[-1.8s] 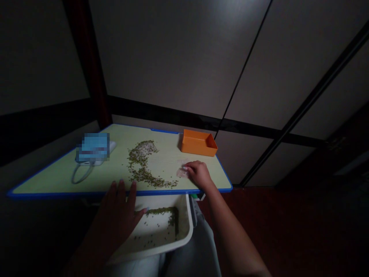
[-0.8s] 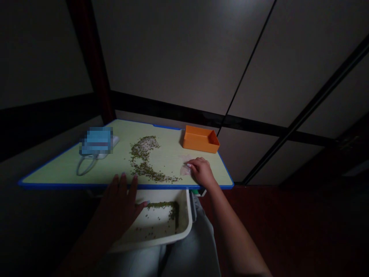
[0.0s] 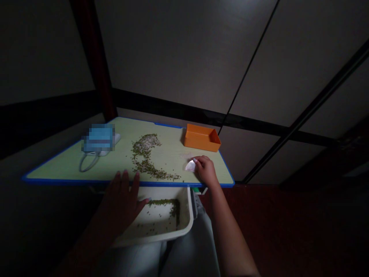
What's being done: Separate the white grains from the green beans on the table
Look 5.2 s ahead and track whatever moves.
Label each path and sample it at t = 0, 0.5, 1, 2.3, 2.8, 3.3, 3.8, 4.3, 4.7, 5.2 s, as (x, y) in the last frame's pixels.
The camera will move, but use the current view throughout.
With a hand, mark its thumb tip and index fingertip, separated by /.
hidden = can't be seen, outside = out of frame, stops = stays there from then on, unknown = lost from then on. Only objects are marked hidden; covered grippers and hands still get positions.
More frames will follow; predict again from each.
small clear plastic scraper: (191, 165) (186, 170) (186, 176) (187, 178) (187, 177) (188, 177) (186, 177) (184, 178) (189, 177) (183, 177)
right hand: (195, 160)/(190, 160) (190, 165)/(184, 164) (187, 168)/(182, 169) (193, 172)/(189, 171) (194, 172)/(191, 172) (193, 172)/(191, 173) (192, 172)/(190, 174) (190, 173)/(187, 175) (194, 173)/(192, 174) (190, 172)/(187, 173)

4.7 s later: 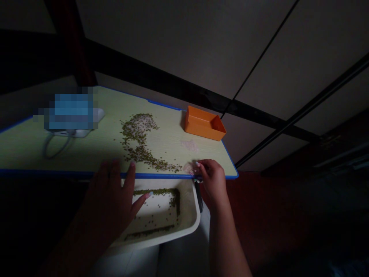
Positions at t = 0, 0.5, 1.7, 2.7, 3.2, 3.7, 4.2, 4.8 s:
small clear plastic scraper: (191, 168) (185, 167) (191, 162) (187, 160) (186, 167) (190, 165) (187, 166) (187, 165)
right hand: (198, 164)/(194, 164) (193, 163)/(189, 163) (198, 159)/(194, 159) (190, 153)/(187, 154) (188, 159)/(186, 162) (192, 157)/(187, 159) (190, 158)/(187, 160) (190, 158)/(190, 161)

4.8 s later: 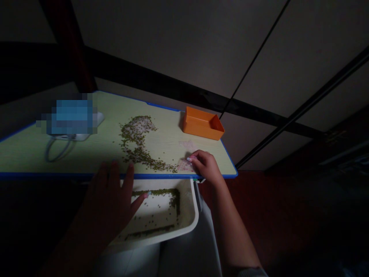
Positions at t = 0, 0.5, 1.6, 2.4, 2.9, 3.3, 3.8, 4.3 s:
small clear plastic scraper: (185, 165) (183, 162) (188, 159) (189, 160) (187, 162) (184, 162) (185, 158) (191, 156)
right hand: (188, 158)/(189, 161) (189, 157)/(190, 160) (195, 154)/(194, 157) (193, 155)/(193, 159) (192, 156)/(192, 160) (189, 156)/(190, 160) (190, 154)/(192, 157) (197, 152)/(198, 155)

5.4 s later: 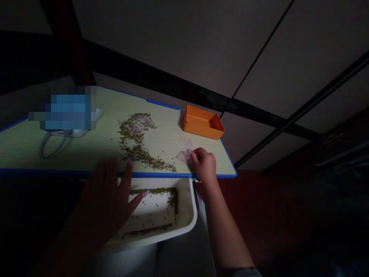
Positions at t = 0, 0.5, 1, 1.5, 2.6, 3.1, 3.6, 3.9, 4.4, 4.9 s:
small clear plastic scraper: (184, 156) (189, 155) (191, 154) (181, 152) (179, 146) (188, 142) (154, 138) (160, 150) (179, 160) (188, 157)
right hand: (190, 152)/(191, 155) (195, 151)/(195, 155) (197, 150)/(199, 154) (188, 148)/(189, 150) (183, 142)/(188, 144) (186, 138)/(194, 140) (158, 132)/(160, 132) (162, 142)/(164, 143) (179, 153)/(180, 154) (194, 151)/(195, 155)

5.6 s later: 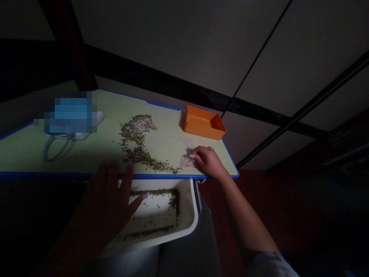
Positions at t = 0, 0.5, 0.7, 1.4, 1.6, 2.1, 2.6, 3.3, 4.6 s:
small clear plastic scraper: (187, 161) (188, 163) (187, 163) (183, 163) (182, 162) (183, 154) (186, 156) (190, 166) (182, 160)

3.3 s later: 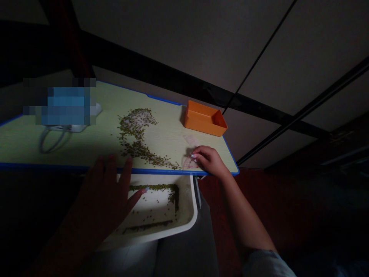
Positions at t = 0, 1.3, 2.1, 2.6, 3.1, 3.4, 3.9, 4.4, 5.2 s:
small clear plastic scraper: (190, 162) (182, 155) (190, 157) (191, 162) (193, 163) (192, 163) (191, 160) (190, 165) (189, 159)
right hand: (192, 155)/(191, 158) (189, 147)/(190, 151) (193, 150)/(195, 154) (193, 154)/(193, 157) (193, 155)/(195, 159) (192, 156)/(194, 159) (194, 154)/(197, 159) (192, 158)/(194, 161) (191, 153)/(195, 157)

